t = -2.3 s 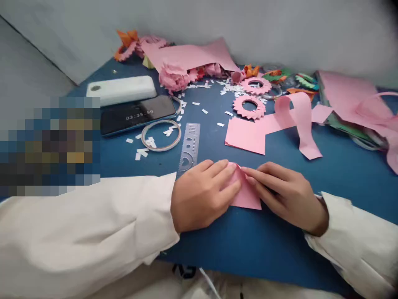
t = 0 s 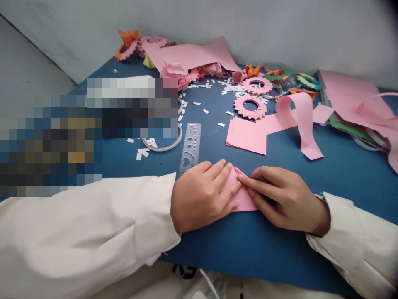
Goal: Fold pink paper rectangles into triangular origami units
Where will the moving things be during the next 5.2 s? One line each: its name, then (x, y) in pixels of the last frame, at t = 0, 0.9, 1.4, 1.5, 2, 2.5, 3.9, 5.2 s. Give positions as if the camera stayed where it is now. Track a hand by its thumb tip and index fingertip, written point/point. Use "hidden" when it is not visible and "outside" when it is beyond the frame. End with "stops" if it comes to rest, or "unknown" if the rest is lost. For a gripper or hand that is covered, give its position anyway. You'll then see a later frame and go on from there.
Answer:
right hand: (255, 193)/(238, 180) (253, 191)/(239, 180) (253, 191)/(239, 181) (253, 191)/(240, 180) (249, 189)/(236, 172) (249, 190)/(237, 171) (250, 189)/(237, 173) (251, 190)/(248, 184)

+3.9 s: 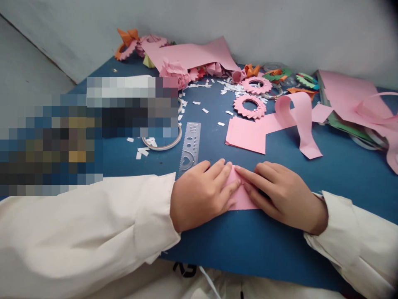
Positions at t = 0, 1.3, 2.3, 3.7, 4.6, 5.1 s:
left hand: (238, 196)/(240, 181) (239, 196)/(241, 182) (238, 196)/(241, 180) (238, 196)/(241, 180) (231, 180)/(207, 179) (230, 181)/(214, 174)
right hand: (249, 188)/(237, 172) (250, 189)/(247, 183) (253, 185)/(247, 174) (253, 186)/(246, 177) (251, 189)/(243, 182) (252, 189)/(244, 181)

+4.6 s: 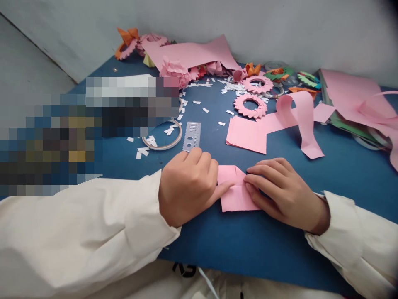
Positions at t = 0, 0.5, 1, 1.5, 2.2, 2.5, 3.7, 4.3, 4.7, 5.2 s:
left hand: (231, 180)/(207, 179) (231, 181)/(215, 174) (230, 178)/(217, 170) (232, 179)/(224, 175) (239, 197)/(239, 179) (240, 203)/(241, 181) (239, 203)/(239, 189) (238, 204)/(240, 189) (237, 203)/(238, 190) (239, 195)/(241, 187)
right hand: (252, 190)/(244, 182) (252, 189)/(244, 182) (252, 189)/(243, 176) (250, 189)/(244, 180) (250, 189)/(244, 179) (250, 189)/(244, 179) (254, 191)/(242, 184) (258, 188)/(242, 184) (253, 192)/(242, 185) (246, 202)/(240, 188)

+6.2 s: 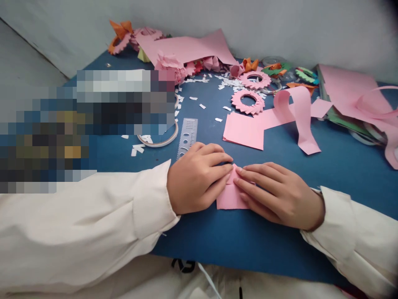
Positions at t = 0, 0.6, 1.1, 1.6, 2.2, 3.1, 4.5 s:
left hand: (229, 177)/(236, 172) (231, 188)/(235, 168) (235, 194)/(236, 169) (234, 195)/(237, 174) (235, 197)/(238, 182) stops
right hand: (245, 197)/(237, 184) (247, 184)/(240, 174) (249, 185)/(239, 176) (249, 186)/(238, 179) (244, 194)/(238, 181) (251, 178)/(242, 168) (250, 184)/(239, 174)

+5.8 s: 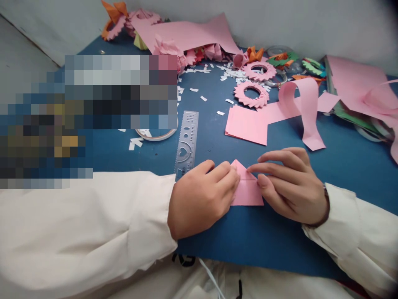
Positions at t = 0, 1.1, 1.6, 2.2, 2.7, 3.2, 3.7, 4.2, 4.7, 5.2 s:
left hand: (237, 193)/(239, 179) (238, 211)/(239, 174) (232, 182)/(230, 177) (233, 191)/(223, 190) (233, 188)/(228, 183) (234, 188)/(230, 183) (235, 188)/(240, 176) (233, 188)/(236, 175) (233, 187)/(237, 174) (235, 193)/(239, 178)
right hand: (259, 178)/(262, 188) (252, 187)/(242, 179) (250, 188)/(240, 179) (247, 181)/(242, 166) (250, 180)/(242, 170) (250, 180)/(242, 174) (247, 183)/(242, 177) (249, 179)/(235, 165) (256, 177)/(252, 181) (259, 176)/(243, 172)

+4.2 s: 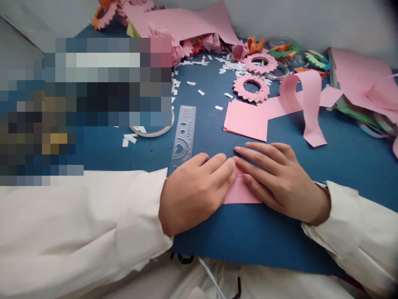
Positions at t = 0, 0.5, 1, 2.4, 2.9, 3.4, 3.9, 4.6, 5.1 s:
pink origami paper with pointed folds: (239, 183) (240, 183) (240, 183) (238, 182) (236, 179) (236, 174) stops
left hand: (231, 186)/(235, 173) (231, 185)/(236, 172) (233, 191)/(237, 175) (231, 210)/(219, 198) (231, 201)/(217, 198) (226, 184)/(216, 190) (228, 177)/(221, 181) (230, 194)/(225, 191) (227, 186)/(222, 187)
right hand: (248, 177)/(234, 162) (255, 175)/(251, 179) (259, 174)/(241, 169) (242, 206)/(241, 181) (246, 198)/(244, 184) (245, 186)/(243, 179) (244, 189)/(245, 184) (243, 188)/(241, 180) (245, 188)/(243, 184)

